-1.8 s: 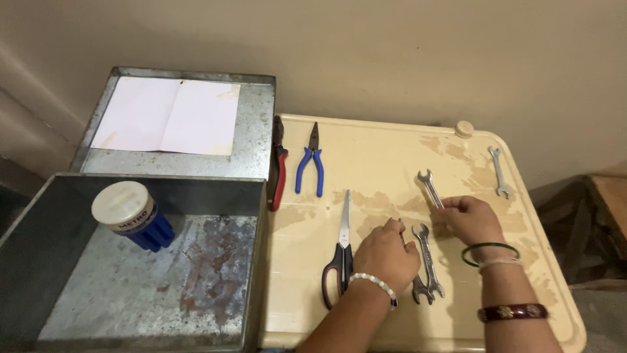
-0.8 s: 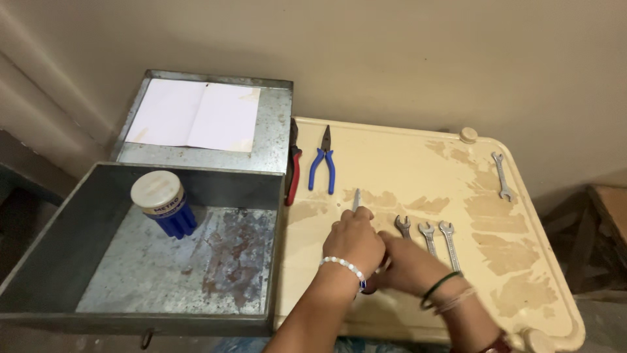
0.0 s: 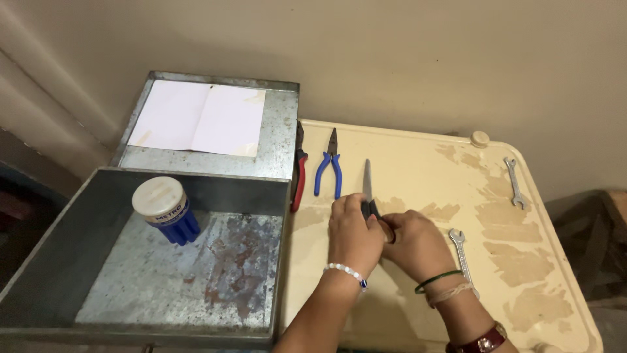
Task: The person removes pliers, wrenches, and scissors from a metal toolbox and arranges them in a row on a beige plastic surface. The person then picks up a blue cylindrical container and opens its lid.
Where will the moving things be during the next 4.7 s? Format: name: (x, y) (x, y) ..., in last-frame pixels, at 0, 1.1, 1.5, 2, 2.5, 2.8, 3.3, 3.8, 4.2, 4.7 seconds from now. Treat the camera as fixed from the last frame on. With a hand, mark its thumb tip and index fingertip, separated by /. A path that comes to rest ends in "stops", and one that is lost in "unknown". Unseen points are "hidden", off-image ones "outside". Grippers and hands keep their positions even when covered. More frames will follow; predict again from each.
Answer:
black and red handled scissors: (368, 204) (370, 183) (374, 186) stops
dark rusty wrench: (420, 265) (420, 265) (420, 265) (420, 265) (421, 260) (438, 213) (434, 197) (421, 189) (417, 179) (417, 177)
left hand: (371, 216)/(363, 196) (375, 219)/(362, 197) (395, 227)/(385, 204) (404, 244)/(396, 216) (410, 245)/(399, 217) (418, 234)/(413, 230) (421, 230)/(418, 222) (428, 239)/(417, 208) (423, 238)/(415, 208) (415, 239)/(413, 210)
right hand: (376, 241)/(383, 227) (402, 207)/(406, 194) (426, 251)/(433, 255) (416, 258)/(424, 257) (425, 255)/(423, 257) (442, 219)/(437, 222) (436, 229)/(427, 221) (428, 210)/(424, 205) (425, 208)/(425, 201) (429, 202)/(427, 197)

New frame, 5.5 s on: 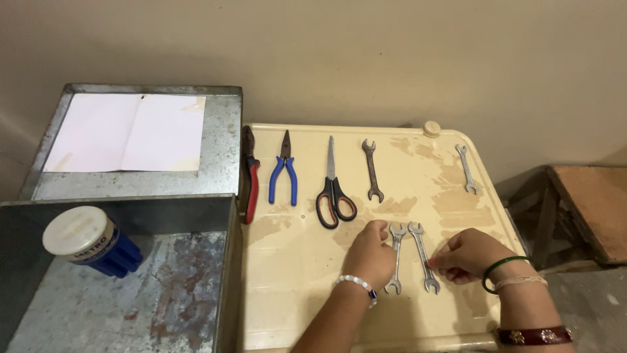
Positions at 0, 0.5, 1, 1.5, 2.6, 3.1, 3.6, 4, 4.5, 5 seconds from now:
silver wrench: (396, 258) (397, 261) (407, 250) (417, 209) (439, 213) (437, 243) (436, 237) (436, 237) (429, 232) (406, 187)
left hand: (383, 247)/(382, 223) (384, 248)/(382, 225) (388, 251)/(385, 229) (402, 235)/(408, 234) (384, 244)/(395, 234) (387, 247)/(397, 237) (390, 252)/(397, 240) (391, 251)/(398, 239) (400, 249)/(404, 238) (400, 231)/(398, 219)
right hand: (430, 262)/(441, 269) (396, 257)/(412, 265) (399, 244)/(410, 253) (425, 206)/(428, 203) (450, 232)/(443, 229) (446, 257)/(447, 257) (415, 257)/(426, 262) (423, 254)/(436, 258) (431, 239)/(440, 242) (416, 210)/(412, 194)

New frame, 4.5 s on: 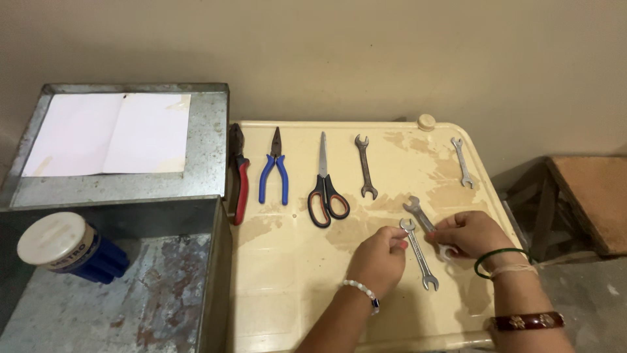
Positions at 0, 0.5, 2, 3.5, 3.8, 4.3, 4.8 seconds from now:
silver wrench: (428, 227) (404, 182) (396, 167) stops
silver wrench: (419, 255) (419, 255) (417, 258) (435, 173) (428, 171) stops
left hand: (399, 246)/(403, 234) (398, 227)/(397, 215) (386, 239)/(389, 214) (427, 245)/(424, 233) (425, 250)/(419, 227) stops
right hand: (431, 234)/(440, 238) (415, 205)/(410, 189) (413, 248)/(428, 256) (437, 187)/(439, 180) (432, 182)/(437, 172) (422, 185)/(430, 172) (438, 183)/(438, 176)

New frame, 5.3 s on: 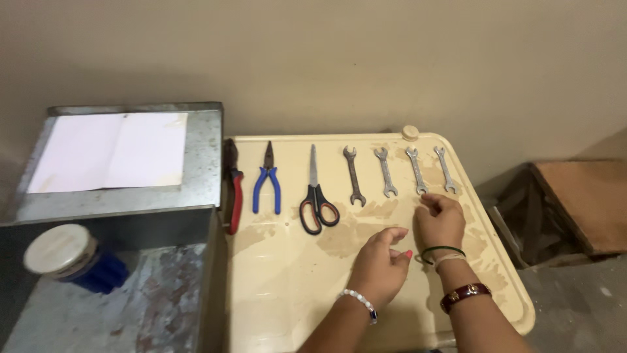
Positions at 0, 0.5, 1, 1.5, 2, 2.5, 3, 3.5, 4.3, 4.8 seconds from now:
blue cylindrical container with white lid: (78, 261) (78, 261) (78, 261) (78, 261) (63, 257) (82, 276) (181, 248) (349, 293) (362, 281) (366, 283)
left hand: (407, 254)/(404, 232) (400, 272)/(403, 254) (317, 302)/(320, 284) (142, 307)/(146, 283) (60, 278)/(28, 240) (55, 295)/(26, 247) (149, 296)/(139, 234) (361, 314)/(335, 271) (369, 298)/(356, 265) (369, 304)/(357, 268)
right hand: (421, 208)/(426, 199) (403, 243)/(395, 230) (320, 285)/(312, 271) (164, 299)/(164, 280) (79, 272)/(50, 232) (76, 283)/(70, 244) (161, 270)/(185, 204) (326, 312)/(350, 259) (337, 286)/(374, 259) (348, 295)/(369, 258)

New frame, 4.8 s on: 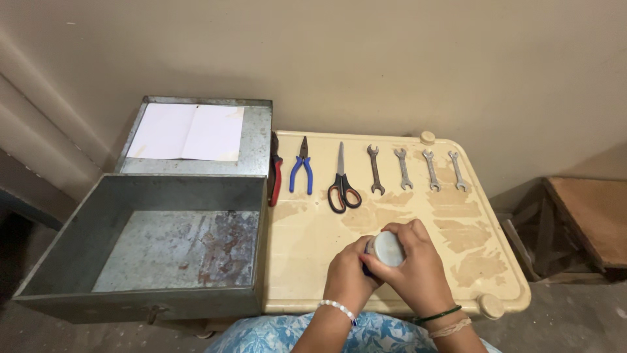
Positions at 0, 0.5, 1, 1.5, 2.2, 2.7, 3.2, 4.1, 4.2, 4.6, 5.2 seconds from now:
blue cylindrical container with white lid: (382, 254) (391, 260) (386, 261) (387, 264) (386, 263) (383, 264) stops
left hand: (384, 273)/(375, 242) (393, 278)/(381, 248) (392, 280)/(382, 247) (398, 280)/(386, 247) (394, 284)/(385, 248) (385, 285)/(377, 254) (385, 286)/(379, 253) (382, 275)/(377, 248) (384, 275)/(376, 250) (383, 300)/(383, 268) (379, 294)/(378, 264)
right hand: (366, 258)/(386, 230) (383, 247)/(400, 243) (378, 255)/(388, 239) (376, 263)/(386, 241) (377, 262)/(390, 242) (376, 249)/(390, 247) (379, 256)/(387, 244) (377, 250)/(388, 246) (375, 246)/(387, 249) (379, 264)/(386, 248) (374, 257)/(385, 252)

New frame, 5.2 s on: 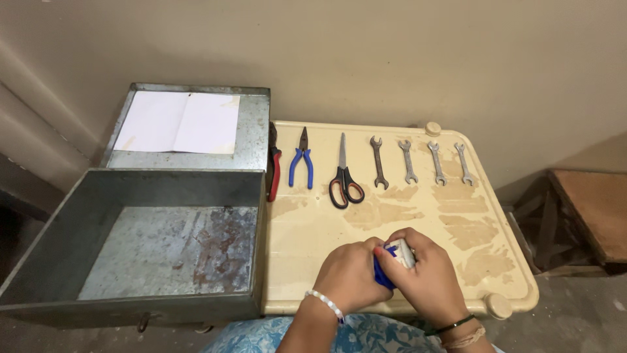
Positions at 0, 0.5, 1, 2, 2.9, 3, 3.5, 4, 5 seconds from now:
blue cylindrical container with white lid: (388, 264) (390, 251) (393, 247) (390, 249) stops
left hand: (383, 291)/(383, 259) (398, 283)/(380, 235) (363, 216)/(369, 231) (356, 226)/(368, 235) (353, 225)/(360, 238) (359, 225)/(363, 235) (357, 223)/(361, 237) stops
right hand: (379, 253)/(390, 247) (394, 242)/(402, 230) (409, 236)/(414, 228) (393, 251)/(408, 228) (396, 238)/(401, 233) (404, 228)/(398, 239) (401, 230)/(402, 231) (403, 232)/(405, 225) (401, 243)/(405, 225)

